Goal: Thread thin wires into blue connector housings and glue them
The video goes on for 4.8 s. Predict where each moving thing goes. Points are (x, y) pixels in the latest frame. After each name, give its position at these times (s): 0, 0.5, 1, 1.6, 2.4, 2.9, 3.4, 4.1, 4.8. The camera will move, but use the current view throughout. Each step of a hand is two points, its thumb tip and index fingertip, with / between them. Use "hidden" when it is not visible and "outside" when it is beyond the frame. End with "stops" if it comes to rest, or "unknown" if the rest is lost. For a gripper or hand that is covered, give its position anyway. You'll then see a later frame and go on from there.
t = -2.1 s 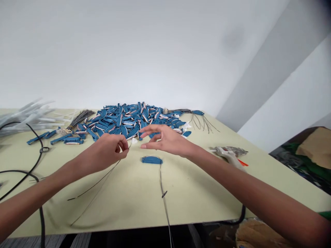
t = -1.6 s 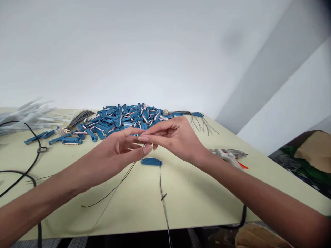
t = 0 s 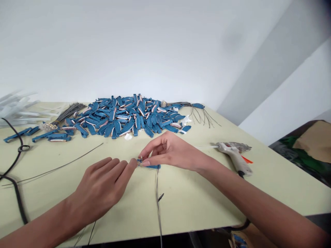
blue connector housing with attached wire: (150, 163) (147, 165) (147, 165) (145, 164) (145, 168) (146, 166) stops
thin black wire: (94, 225) (121, 183) (140, 211) (107, 213) (107, 218) (106, 217) (104, 218) (106, 216) (103, 215)
left hand: (126, 169)/(136, 163) (135, 176)/(142, 167) unknown
right hand: (140, 167)/(139, 162) (147, 163)/(149, 155) (146, 180)/(146, 177) (141, 169)/(143, 161) (136, 170)/(135, 167) (138, 169)/(136, 169) (136, 169)/(135, 168) (138, 167)/(135, 164) (135, 163)/(132, 157)

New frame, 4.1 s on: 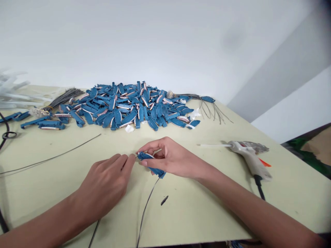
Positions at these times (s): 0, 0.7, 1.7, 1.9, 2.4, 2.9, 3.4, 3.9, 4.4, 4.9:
blue connector housing with attached wire: (152, 165) (151, 162) (152, 159) (153, 159) (153, 154) (152, 153) (149, 155) stops
thin black wire: (99, 222) (95, 221) (110, 203) (104, 202) (78, 191) (80, 172) (81, 158) (83, 160) stops
left hand: (119, 166)/(134, 162) (120, 162)/(134, 153) (130, 161)/(136, 167) (132, 165)/(137, 168) (101, 139)/(104, 136) (98, 130)/(103, 132) (125, 149)/(129, 151) (125, 150)/(128, 154) (125, 150)/(127, 154) (123, 150)/(125, 153)
right hand: (139, 164)/(136, 160) (136, 160)/(132, 152) (137, 157)/(134, 147) (138, 157)/(134, 146) (141, 157)/(136, 140) (141, 160)/(138, 139) (139, 164)/(137, 144) (137, 165)/(136, 143) (138, 159)/(133, 142) (138, 149)/(133, 141)

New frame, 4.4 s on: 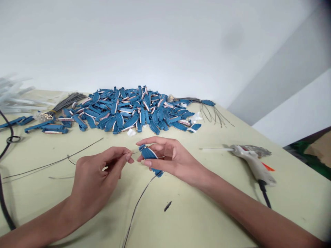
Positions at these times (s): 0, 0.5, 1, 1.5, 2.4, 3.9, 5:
blue connector housing with attached wire: (152, 161) (153, 163) (153, 165) (153, 166) (149, 173) (151, 175) (153, 175)
thin black wire: (87, 165) (86, 167) (88, 173) (91, 174) (95, 180) (95, 181) (90, 182)
left hand: (128, 155)/(130, 159) (126, 154)/(128, 158) (131, 161)/(134, 162) (131, 165)/(135, 166) (134, 161)/(138, 162) (130, 169)/(135, 169) (126, 173)/(135, 168)
right hand: (141, 164)/(136, 146) (142, 153)/(135, 145) (142, 156)/(136, 148) (142, 156)/(134, 153) (141, 165)/(126, 163) (141, 165)/(129, 168) (145, 168)/(143, 177)

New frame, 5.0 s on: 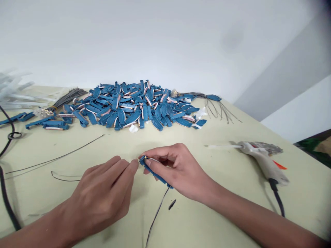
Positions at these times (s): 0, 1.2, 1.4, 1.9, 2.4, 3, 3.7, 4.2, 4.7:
blue connector housing with attached wire: (156, 172) (152, 172) (152, 169) (151, 175) (152, 178) (152, 173) stops
thin black wire: (90, 180) (90, 178) (89, 176) (89, 177) (89, 180) (92, 186) (95, 190) (96, 192) (97, 194)
left hand: (128, 170)/(138, 165) (130, 165)/(136, 167) (130, 165)/(136, 164) (131, 161)/(141, 157) (131, 162)/(141, 160) (131, 165)/(144, 161) (131, 169)/(148, 162) (129, 178)/(150, 169) (136, 174)/(147, 165)
right hand: (148, 165)/(146, 175) (144, 155)/(136, 157) (143, 156)/(135, 153) (138, 164)/(131, 157) (138, 168)/(130, 161) (137, 176)/(130, 164) (139, 171)/(135, 164) (143, 169)/(133, 168) (143, 170)/(135, 164)

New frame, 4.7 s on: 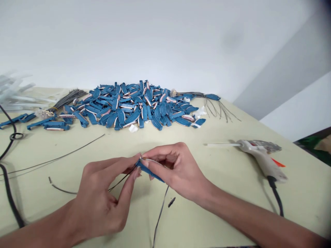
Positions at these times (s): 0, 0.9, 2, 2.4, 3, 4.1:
blue connector housing with attached wire: (153, 171) (149, 165) (239, 60) (193, 67) (200, 53) (198, 89)
thin black wire: (98, 192) (92, 187) (171, 124) (146, 115) (168, 69) (165, 108)
left hand: (136, 172)/(147, 163) (132, 164)/(142, 152) (187, 123)/(180, 128) (195, 59)/(188, 65) (180, 47)/(200, 52) (154, 103)/(162, 108)
right hand: (142, 168)/(134, 163) (144, 164)/(135, 153) (244, 43)/(222, 55) (196, 59)/(181, 61) (197, 59)/(179, 44) (210, 59)/(180, 58)

